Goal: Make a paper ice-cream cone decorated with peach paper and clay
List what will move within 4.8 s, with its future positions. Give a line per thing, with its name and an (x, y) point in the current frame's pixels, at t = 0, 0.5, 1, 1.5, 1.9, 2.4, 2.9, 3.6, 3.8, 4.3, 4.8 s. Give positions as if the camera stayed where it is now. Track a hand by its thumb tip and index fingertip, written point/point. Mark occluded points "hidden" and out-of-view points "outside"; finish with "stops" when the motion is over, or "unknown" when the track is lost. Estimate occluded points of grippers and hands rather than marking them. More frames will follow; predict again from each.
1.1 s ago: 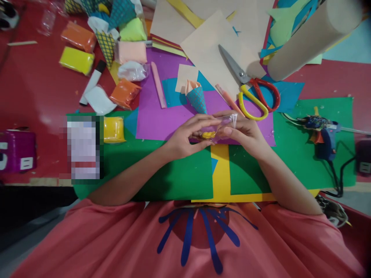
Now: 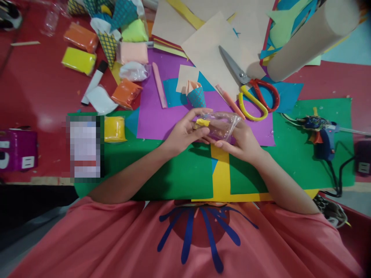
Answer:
small clear plastic bag: (219, 127) (216, 126) (209, 121) (218, 121) (220, 120) (222, 122) (223, 121) (213, 128) (210, 130) (211, 129) (230, 111)
yellow clay piece: (203, 122) (200, 122) (195, 111) (202, 110) (205, 112) (206, 111) (210, 114) (198, 128) (194, 129) (195, 133) (210, 117)
left hand: (212, 128)/(209, 112) (211, 129)/(211, 112) (212, 124)/(208, 136) (198, 113)/(204, 110) (203, 118)/(209, 106) (207, 121)/(212, 108) (206, 121)/(211, 104) (202, 108)/(210, 113) (201, 109)/(210, 111) (202, 109)/(212, 112) (204, 111)/(202, 122)
right hand: (212, 146)/(203, 123) (211, 148)/(201, 125) (196, 151)/(198, 118) (209, 149)/(201, 113) (209, 145)/(201, 112) (210, 144)/(202, 117) (216, 139)/(206, 115) (207, 145)/(197, 125) (200, 148)/(193, 130) (199, 148)/(194, 132) (221, 127)/(206, 115)

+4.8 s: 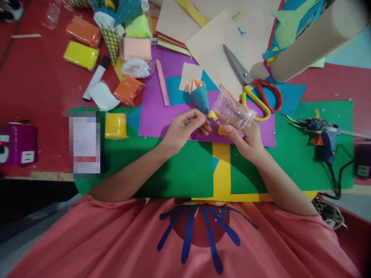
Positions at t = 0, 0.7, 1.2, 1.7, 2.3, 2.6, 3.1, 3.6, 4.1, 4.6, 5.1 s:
small clear plastic bag: (234, 110) (230, 116) (229, 116) (228, 119) (223, 118) (221, 121) (216, 131) (182, 96) (175, 103) stops
yellow clay piece: (212, 116) (209, 120) (209, 122) (207, 120) (210, 122) (210, 122) (217, 132) (231, 123) (224, 129) (240, 114) (212, 131)
left hand: (207, 110)/(205, 121) (209, 119)/(202, 127) (209, 120)/(203, 130) (207, 116)/(202, 127) (212, 120)/(203, 128) (214, 125)/(201, 123) (219, 133)/(206, 132) (169, 82)/(165, 95) (167, 89)/(169, 81) (211, 133)/(215, 128) (217, 137)/(218, 126)
right hand: (224, 127)/(209, 114) (223, 128)/(208, 120) (222, 130)/(208, 121) (232, 135)/(213, 125) (226, 122)/(215, 124) (219, 128)/(214, 126) (211, 136)/(207, 131) (227, 125)/(221, 123) (221, 132)/(218, 129) (231, 116)/(232, 111) (217, 130)/(222, 117)

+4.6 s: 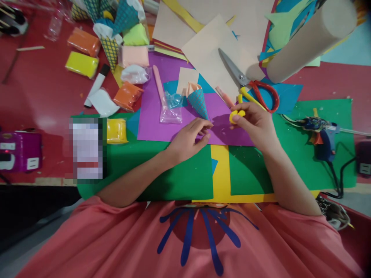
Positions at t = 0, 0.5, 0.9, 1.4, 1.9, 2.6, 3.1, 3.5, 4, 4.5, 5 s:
yellow clay piece: (237, 116) (210, 134) (189, 119) (200, 130) (207, 129) (205, 135) (215, 132) (221, 130) (218, 135) stops
left hand: (210, 135)/(213, 130) (215, 139)/(215, 128) (203, 118)/(198, 123) (208, 112)/(203, 133) (209, 121)/(210, 129) (220, 136)/(214, 137) (220, 135)/(214, 133) (214, 133)/(214, 119) (218, 141)/(219, 133) (217, 142)/(220, 133) (217, 140)/(216, 135)
right hand: (228, 118)/(229, 113) (214, 133)/(219, 119) (239, 107)/(239, 116) (230, 115)/(217, 123) (234, 112)/(237, 129) (208, 144)/(201, 129) (212, 141)/(205, 126) (215, 135)/(214, 128) (214, 141)/(214, 121) (213, 141)/(212, 137) (214, 138)/(215, 139)

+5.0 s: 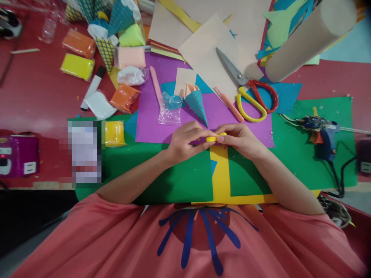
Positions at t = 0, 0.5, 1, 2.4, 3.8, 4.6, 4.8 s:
small clear plastic bag: (170, 109) (170, 109) (170, 109) (170, 109) (187, 122) (200, 128) (201, 130)
yellow clay piece: (215, 138) (214, 140) (213, 137) (181, 101) hidden hidden hidden
leftover yellow clay piece: hidden hidden hidden (238, 116) (229, 122) (217, 129) (216, 127)
left hand: (215, 141)/(214, 136) (216, 146)/(219, 136) (217, 144)/(217, 133) (180, 96)/(180, 98) (178, 131)/(189, 115) (207, 139)/(205, 119) (212, 139)/(207, 118)
right hand: (213, 139)/(213, 140) (209, 143)/(210, 143) (213, 139)/(212, 139) (228, 113)/(225, 111) (229, 118)/(222, 123) (214, 135)/(219, 126) (213, 131)/(215, 127)

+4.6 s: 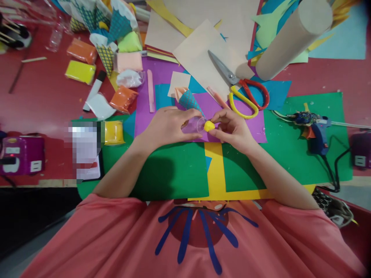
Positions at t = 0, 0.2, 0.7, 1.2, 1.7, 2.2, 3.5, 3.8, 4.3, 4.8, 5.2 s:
small clear plastic bag: (195, 126) (195, 127) (193, 122) (141, 102) (144, 104) stops
yellow clay piece: hidden hidden (181, 123) (170, 103) (208, 128) (210, 126) (207, 131) (208, 131) (208, 135) stops
leftover yellow clay piece: (209, 126) (209, 123) (190, 122) (143, 103) stops
left hand: (202, 136)/(199, 117) (206, 136)/(201, 117) (199, 128)/(192, 111) (180, 110)/(185, 99) (210, 120)/(211, 119) (207, 126)/(208, 112) (208, 134)/(215, 126) (213, 143)/(220, 119) (213, 142)/(220, 132) (213, 146)/(220, 127) (210, 140)/(218, 134)
right hand: (205, 131)/(211, 123) (206, 128)/(208, 124) (212, 127)/(212, 128) (214, 117)/(215, 125) (204, 131)/(201, 120) (209, 130)/(202, 118) (207, 129)/(205, 136) (207, 132)/(205, 135) (206, 135)/(207, 140) (207, 137)/(203, 138) (209, 135)/(206, 137)

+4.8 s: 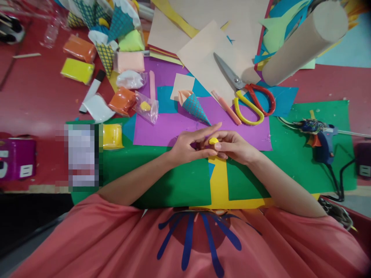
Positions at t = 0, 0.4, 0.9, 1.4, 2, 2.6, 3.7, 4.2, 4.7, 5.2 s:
left hand: (219, 154)/(225, 134) (216, 149)/(224, 141) (216, 145)/(221, 135) (218, 151)/(224, 141) (215, 146)/(223, 132) (215, 136)/(220, 130) (225, 138)/(235, 141) (228, 136)/(254, 130) (206, 123)/(227, 121) (210, 137)/(224, 143)
right hand: (213, 146)/(207, 145) (215, 143)/(211, 143) (216, 138)/(210, 140) (214, 142)/(212, 147) (215, 142)/(211, 143) (209, 140)/(210, 144) (209, 155)/(200, 113) (177, 181)/(166, 134) (182, 160)/(173, 120) (192, 154)/(185, 116)

